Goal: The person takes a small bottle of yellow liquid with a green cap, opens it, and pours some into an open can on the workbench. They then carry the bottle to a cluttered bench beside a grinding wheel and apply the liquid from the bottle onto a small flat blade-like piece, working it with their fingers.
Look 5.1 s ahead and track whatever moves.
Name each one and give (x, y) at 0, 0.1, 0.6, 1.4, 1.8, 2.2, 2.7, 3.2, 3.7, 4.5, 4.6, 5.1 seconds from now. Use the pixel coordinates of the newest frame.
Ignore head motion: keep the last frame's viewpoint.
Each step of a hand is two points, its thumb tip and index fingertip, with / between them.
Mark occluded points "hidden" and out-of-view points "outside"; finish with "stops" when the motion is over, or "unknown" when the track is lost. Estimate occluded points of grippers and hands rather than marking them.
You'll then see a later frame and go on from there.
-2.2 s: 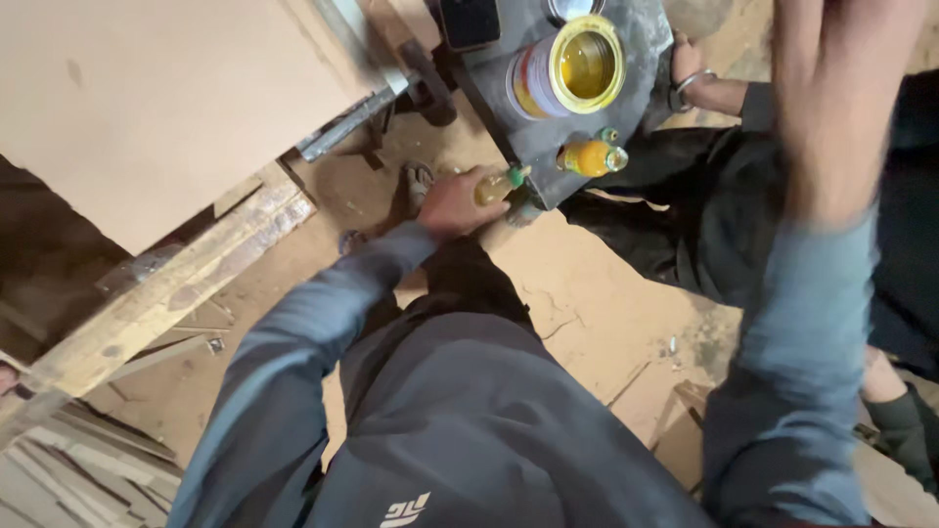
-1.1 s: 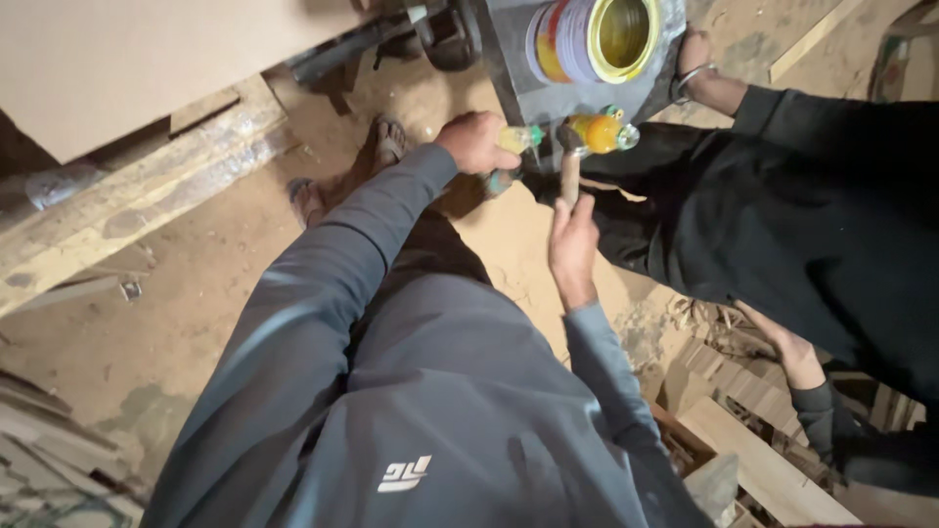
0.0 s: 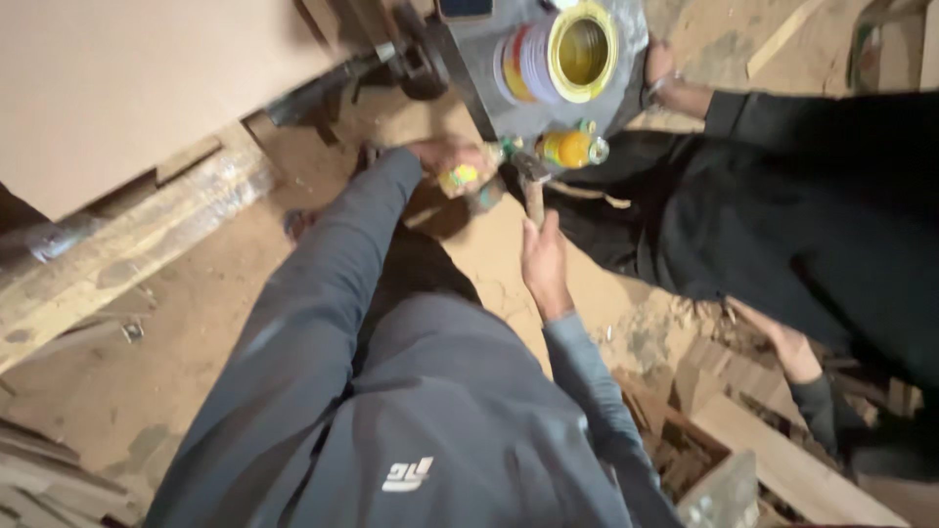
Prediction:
small bottle of pale yellow liquid with green cap: (478, 164) (475, 167) (476, 168) (456, 193) (508, 194) (455, 300) (490, 290) (593, 264) (525, 241) (513, 222) (516, 223) (679, 124)
wooden-handled hammer: (534, 198) (552, 238) (518, 203) (623, 41) (618, 75) stops
plain green bottle cap: hidden hidden hidden (569, 47) (569, 47) (569, 47) (569, 47) (569, 47) (569, 47) (573, 46) (584, 42) (705, 97)
left hand: (501, 159)/(496, 174) (499, 165)/(496, 179) (502, 163)/(503, 178) (474, 216)/(473, 181) (525, 213)/(530, 173) (511, 346)/(506, 339) (547, 316)/(525, 320) (643, 295)/(654, 270) (557, 241)/(544, 224) (544, 222)/(530, 210) (548, 221)/(534, 208) (703, 140)/(701, 118)
right hand: (536, 228)/(536, 230) (535, 239)/(528, 244) (521, 234)/(527, 234) (629, 67)/(666, 23) (504, 240)/(524, 190) (445, 353)/(424, 311) (466, 313)/(471, 287) (569, 309)/(568, 237) (602, 157)/(613, 138) (594, 54)/(606, 29) (607, 50)/(610, 23) (765, 126)/(762, 87)

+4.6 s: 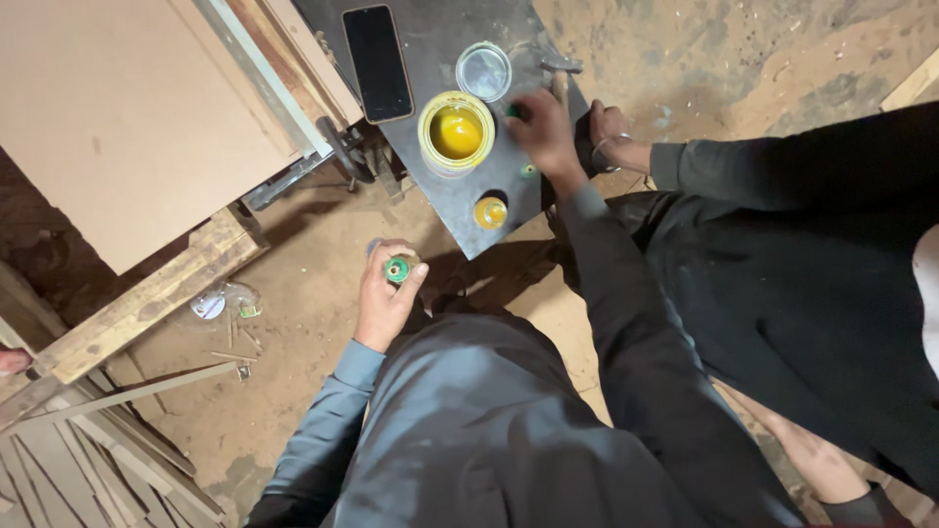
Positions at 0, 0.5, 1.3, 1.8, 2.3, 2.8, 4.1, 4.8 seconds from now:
small bottle of pale yellow liquid with green cap: (399, 270) (495, 169) (540, 115) (534, 116) (526, 126) stops
plain green bottle cap: (515, 111) (602, 143) hidden hidden (521, 242) (497, 258) hidden hidden
green cap with nozzle: (528, 170) (528, 170) (528, 170) (528, 170) (528, 170) (528, 170) (515, 201) (512, 197)
left hand: (425, 267)/(410, 255) (528, 182)/(513, 161) (565, 134)/(559, 106) (567, 136)/(534, 65) (511, 259)/(517, 226) (485, 273)/(488, 246) (495, 227)/(489, 197) (502, 220)/(499, 191)
right hand: (503, 114)/(504, 92) (618, 163)/(609, 125) (576, 257)/(571, 246) (578, 231)/(584, 222) (518, 258)/(533, 237) (491, 271)/(501, 252) (517, 216)/(513, 196) (485, 207)/(512, 197)

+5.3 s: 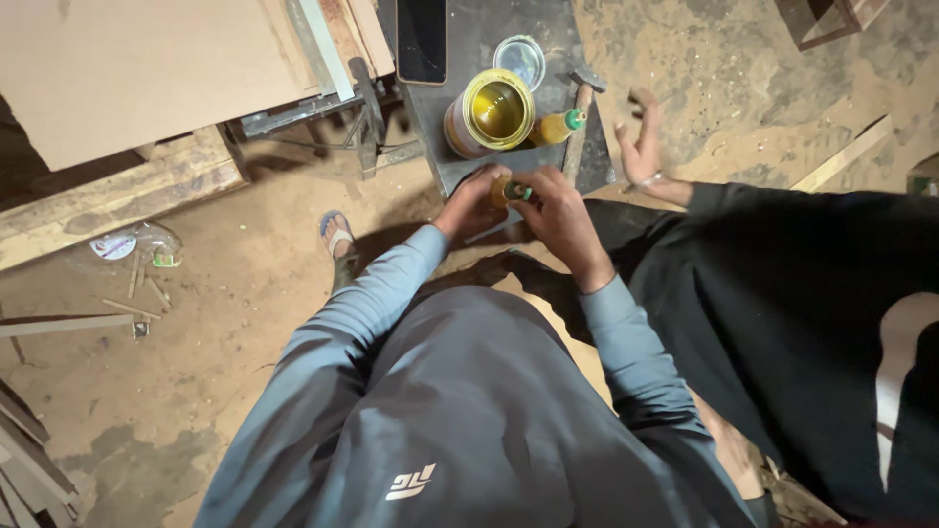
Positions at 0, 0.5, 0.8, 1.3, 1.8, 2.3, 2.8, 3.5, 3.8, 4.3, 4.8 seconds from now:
small bottle of deep yellow liquid: (505, 191) (500, 192) (497, 193) (494, 191) (501, 229) (526, 224) (533, 218) (538, 212) (556, 247) (533, 238) (474, 228)
green cap with nozzle: (521, 192) (514, 190) (513, 191) (511, 191) (537, 207) (560, 200) (572, 212) (587, 211) (589, 233) (608, 249) (505, 241)
left hand: (508, 212)/(510, 180) (504, 206)/(512, 176) (502, 209)/(509, 177) (504, 210)/(506, 177) (500, 256)/(523, 237) (540, 257)/(543, 228) (549, 248)/(554, 213) (564, 232)/(561, 197) (567, 277)/(602, 218) (566, 255)/(566, 212) (502, 254)/(482, 201)
right hand: (509, 205)/(516, 174) (498, 201)/(521, 180) (499, 201)/(519, 184) (496, 209)/(509, 179) (535, 219)/(519, 202) (556, 218)/(559, 186) (553, 228)/(557, 202) (567, 223)/(570, 199) (569, 252)/(553, 227) (582, 255)/(574, 230) (496, 245)/(479, 208)

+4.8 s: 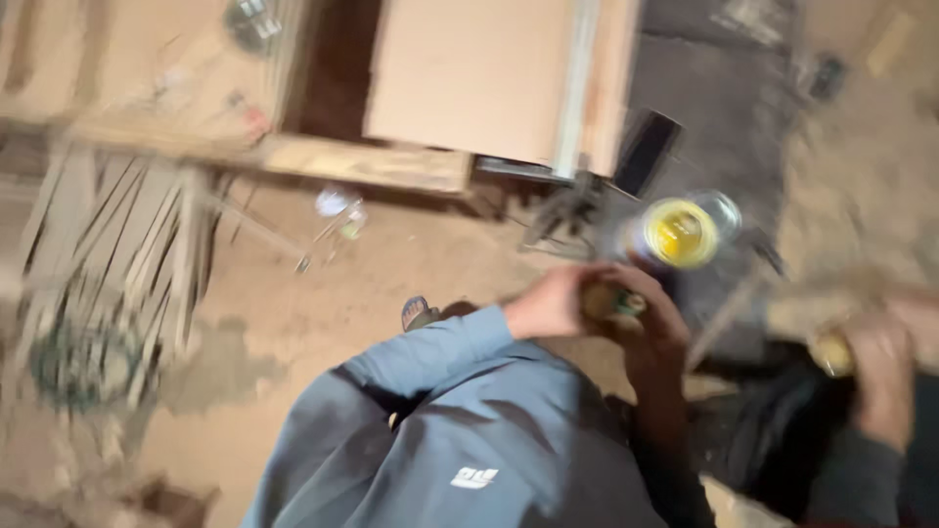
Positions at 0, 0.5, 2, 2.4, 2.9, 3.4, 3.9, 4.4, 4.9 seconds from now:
small bottle of deep yellow liquid: (602, 301) (391, 238) (219, 154) (200, 165) (198, 164) (229, 178) (261, 188) stops
green cap with nozzle: (628, 307) (365, 217) (220, 143) (205, 151) (204, 152) (238, 166) (271, 179) stops
red-handled chisel: (252, 117) (252, 117) hidden (230, 103) (222, 168) (250, 181) (282, 233) (262, 204) (267, 199)
left hand: (615, 331)/(621, 281) (406, 263)/(398, 216) (227, 160)/(215, 141) (207, 170)/(207, 157) (205, 167)/(215, 155) (225, 187)/(244, 167) (261, 199)/(278, 178) (269, 196)/(283, 173) (268, 192)/(283, 172)
right hand: (616, 311)/(619, 276) (379, 206)/(371, 203) (213, 101)/(207, 77) (175, 92)/(186, 73) (168, 150)/(180, 130) (190, 156)/(212, 152) (242, 197)/(261, 193) (226, 172)/(241, 153) (228, 171)/(243, 153)

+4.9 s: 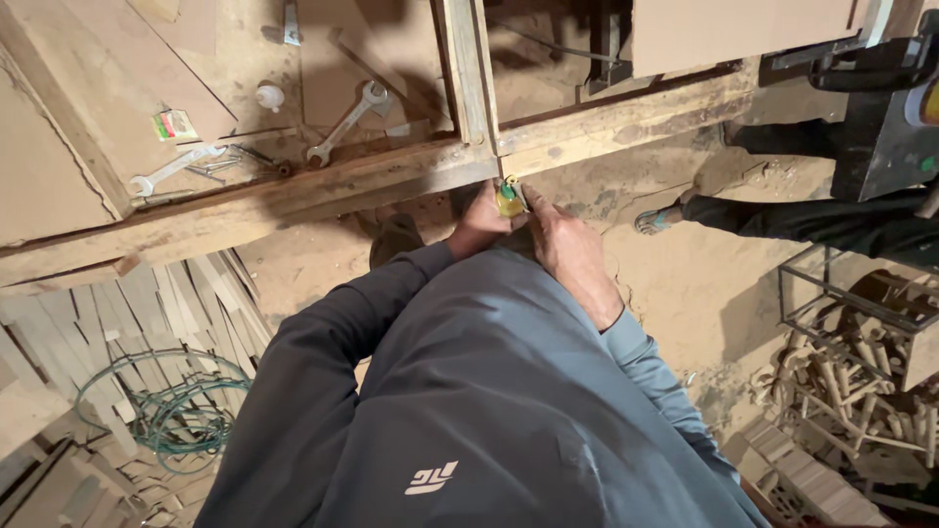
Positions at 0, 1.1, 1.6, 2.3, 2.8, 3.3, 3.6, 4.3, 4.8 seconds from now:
red-handled chisel: (531, 217) (526, 207) hidden hidden (559, 236) (529, 209) (520, 201) (539, 220) (552, 233)
left hand: (540, 211)/(521, 171) (538, 212)/(510, 160) (535, 214)/(513, 161) (528, 223)/(519, 166) (531, 226)/(526, 177) (528, 224)/(525, 184) (522, 220)/(504, 156) (518, 212)/(525, 176) (511, 216)/(504, 172)
right hand: (532, 222)/(526, 186) (533, 217)/(524, 180) (531, 222)/(525, 195) (511, 224)/(521, 189) (538, 208)/(523, 185) (530, 215)/(521, 186) (529, 213)/(519, 187) (528, 210)/(515, 176) (523, 201)/(517, 190)

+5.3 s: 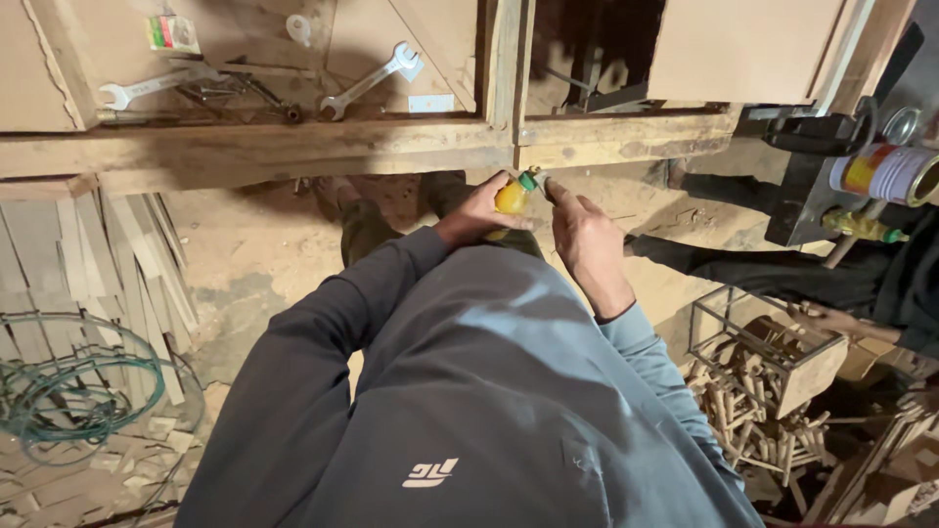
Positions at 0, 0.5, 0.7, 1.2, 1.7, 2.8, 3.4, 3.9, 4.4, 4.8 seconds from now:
small bottle of deep yellow liquid: (511, 197) (511, 196) (510, 195) (510, 194) (510, 195) (514, 196) (513, 196) (512, 196) (477, 200) (496, 210)
green cap with nozzle: (528, 179) (529, 180) (529, 180) (530, 178) (529, 179) (532, 180) (531, 179) (531, 179) (497, 182) (526, 201)
red-handled chisel: (549, 194) (550, 191) (548, 189) (547, 188) (541, 188) (550, 185) (547, 185) (535, 170) (449, 27) (487, 114)
left hand: (535, 225)/(526, 191) (532, 216)/(530, 181) (534, 218)/(532, 181) (536, 213)/(525, 164) (531, 214)/(513, 169) (532, 214)/(507, 165) (535, 212)/(512, 167) (536, 209)/(516, 166) (506, 228)/(480, 184) (519, 237)/(498, 187)
right hand: (558, 210)/(551, 181) (564, 211)/(552, 181) (561, 212)/(549, 181) (563, 215)/(547, 181) (562, 210)/(543, 176) (563, 214)/(544, 175) (560, 213)/(542, 172) (556, 190)/(536, 163) (437, 40)/(451, 11) (541, 192)/(551, 180)

